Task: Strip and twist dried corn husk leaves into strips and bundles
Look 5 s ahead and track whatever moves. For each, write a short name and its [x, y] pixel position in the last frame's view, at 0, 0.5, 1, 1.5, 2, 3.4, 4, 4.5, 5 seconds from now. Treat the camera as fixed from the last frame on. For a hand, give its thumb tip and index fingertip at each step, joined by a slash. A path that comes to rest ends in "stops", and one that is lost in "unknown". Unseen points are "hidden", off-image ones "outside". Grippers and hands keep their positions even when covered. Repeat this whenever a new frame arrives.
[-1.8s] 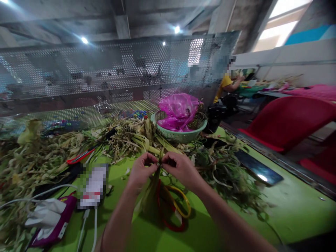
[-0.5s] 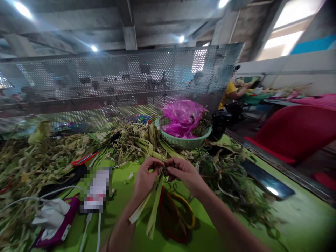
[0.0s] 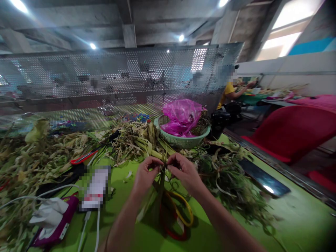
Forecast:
knotted bundle of corn husk strips: [161, 182] [161, 184] [157, 173] [157, 175] [156, 177] [158, 182] [160, 180] stops
left hand: [162, 167]/[162, 165] [163, 165]/[161, 164] [153, 159]/[150, 161] [155, 159]/[150, 162] [157, 161]/[155, 162] [161, 165]/[158, 162] [159, 166]/[161, 164] [161, 164]/[163, 162] [163, 165]/[162, 165]
right hand: [169, 167]/[169, 165] [164, 166]/[165, 164] [168, 161]/[171, 166] [171, 161]/[174, 164] [170, 158]/[171, 162] [164, 167]/[163, 167] [166, 165]/[165, 167] stops

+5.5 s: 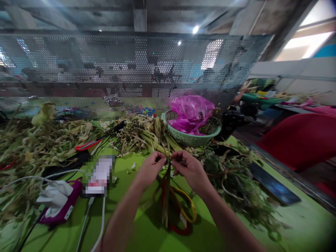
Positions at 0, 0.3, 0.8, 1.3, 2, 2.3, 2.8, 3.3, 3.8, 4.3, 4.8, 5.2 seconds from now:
knotted bundle of corn husk strips: [167, 176] [164, 170] [164, 170] [165, 170] [168, 169] [168, 170] [168, 164] [163, 173] [164, 175] [160, 175] [154, 170] [149, 167]
scissors with red and yellow handles: [173, 200] [173, 200] [173, 200] [173, 200] [173, 200] [173, 200] [173, 200] [173, 200] [173, 200] [173, 200] [178, 204] [201, 205]
left hand: [167, 158]/[165, 161] [158, 154]/[156, 157] [161, 156]/[160, 154] [160, 156]/[159, 159] [167, 155]/[167, 158] [171, 157]/[168, 160] [169, 162]/[169, 163] [168, 160]/[169, 161] [166, 161]/[166, 161] [164, 156]/[162, 159] [156, 152]/[155, 153] [147, 148]/[146, 148]
right hand: [171, 161]/[172, 158] [180, 157]/[176, 154] [176, 157]/[176, 158] [176, 156]/[178, 158] [174, 158]/[175, 158] [173, 160]/[173, 158] [171, 161]/[175, 163] [174, 156]/[173, 158] [168, 161]/[170, 165] [176, 154]/[179, 157] [194, 221]/[177, 199] [208, 222]/[195, 193]

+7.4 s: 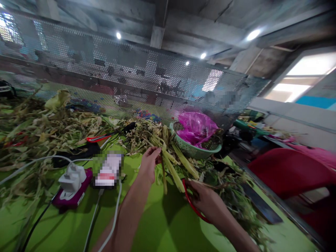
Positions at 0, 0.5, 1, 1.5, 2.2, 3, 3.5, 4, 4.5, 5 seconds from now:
knotted bundle of corn husk strips: [166, 165] [185, 155] [187, 151] [171, 147] [190, 154] [174, 155] [181, 157] [177, 157] [174, 158] [173, 159]
left hand: [163, 148]/[159, 150] [172, 155]/[170, 154] [178, 164]/[178, 168] [171, 154]/[173, 158] [183, 163]/[183, 168] [174, 160]/[175, 166] [177, 164]/[177, 167] unknown
right hand: [191, 195]/[184, 185] [183, 153]/[178, 153] [182, 152]/[178, 155] [178, 161]/[174, 162] [187, 156]/[187, 157] [190, 154]/[188, 157] [182, 160]/[181, 160] [175, 169]/[170, 166] [184, 160]/[179, 156] [182, 161]/[178, 159]

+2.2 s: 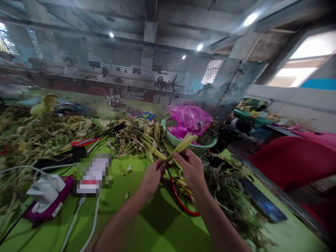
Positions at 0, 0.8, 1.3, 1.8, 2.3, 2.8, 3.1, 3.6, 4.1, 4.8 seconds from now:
knotted bundle of corn husk strips: [177, 151] [160, 154] [168, 155] [160, 157] [159, 157] [159, 158] [158, 157] [160, 156] [161, 162] [157, 159]
left hand: [170, 162]/[170, 167] [160, 159]/[162, 165] [164, 163]/[165, 166] unknown
right hand: [173, 154]/[174, 155] [176, 151]/[176, 155] [166, 159]/[167, 159] [159, 170]/[152, 166] [169, 158]/[164, 154] [168, 160]/[164, 158] [166, 160]/[165, 162] [165, 161]/[162, 159] [165, 161]/[166, 163] [156, 172]/[148, 169]

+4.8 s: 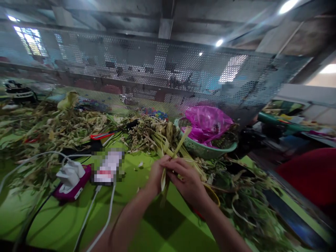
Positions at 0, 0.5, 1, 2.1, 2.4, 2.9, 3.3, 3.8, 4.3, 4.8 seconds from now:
knotted bundle of corn husk strips: [171, 158] [168, 155] [167, 158] [173, 155] [170, 155] [170, 154] [179, 154] [181, 154] [176, 154] [171, 151]
left hand: [171, 158]/[170, 164] [172, 155]/[171, 161] [171, 160]/[169, 166] [178, 158]/[176, 160] [171, 155]/[173, 159] [171, 154]/[171, 158] [175, 160]/[177, 162] [178, 162]/[178, 160] [174, 161]/[175, 159] [171, 156]/[171, 154]
right hand: [170, 170]/[162, 167] [170, 171]/[171, 169] [167, 171]/[164, 172] [182, 163]/[179, 163] [178, 165]/[174, 163] [174, 165]/[172, 163] [180, 159]/[181, 157] [178, 158]/[181, 159] [178, 159]/[180, 163] [176, 161]/[179, 157]

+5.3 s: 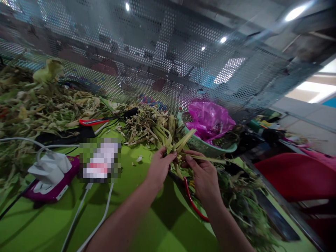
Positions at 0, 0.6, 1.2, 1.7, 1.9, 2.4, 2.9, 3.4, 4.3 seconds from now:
knotted bundle of corn husk strips: [179, 150] [183, 155] [184, 160] [182, 152] [184, 154] [181, 158] stops
left hand: [177, 153]/[176, 149] [181, 159]/[182, 162] [185, 164]/[186, 163] [179, 156]/[178, 156] [178, 158]/[176, 159] [181, 158]/[179, 160] [177, 162]/[178, 162] [174, 163]/[178, 162] [174, 163]/[177, 162]
right hand: [185, 155]/[184, 152] [187, 161]/[183, 159] [189, 156]/[187, 159] [188, 154]/[182, 158] [201, 152]/[194, 148] [184, 162]/[183, 164] [184, 162]/[187, 171] [183, 160]/[183, 165] [182, 160]/[181, 163]

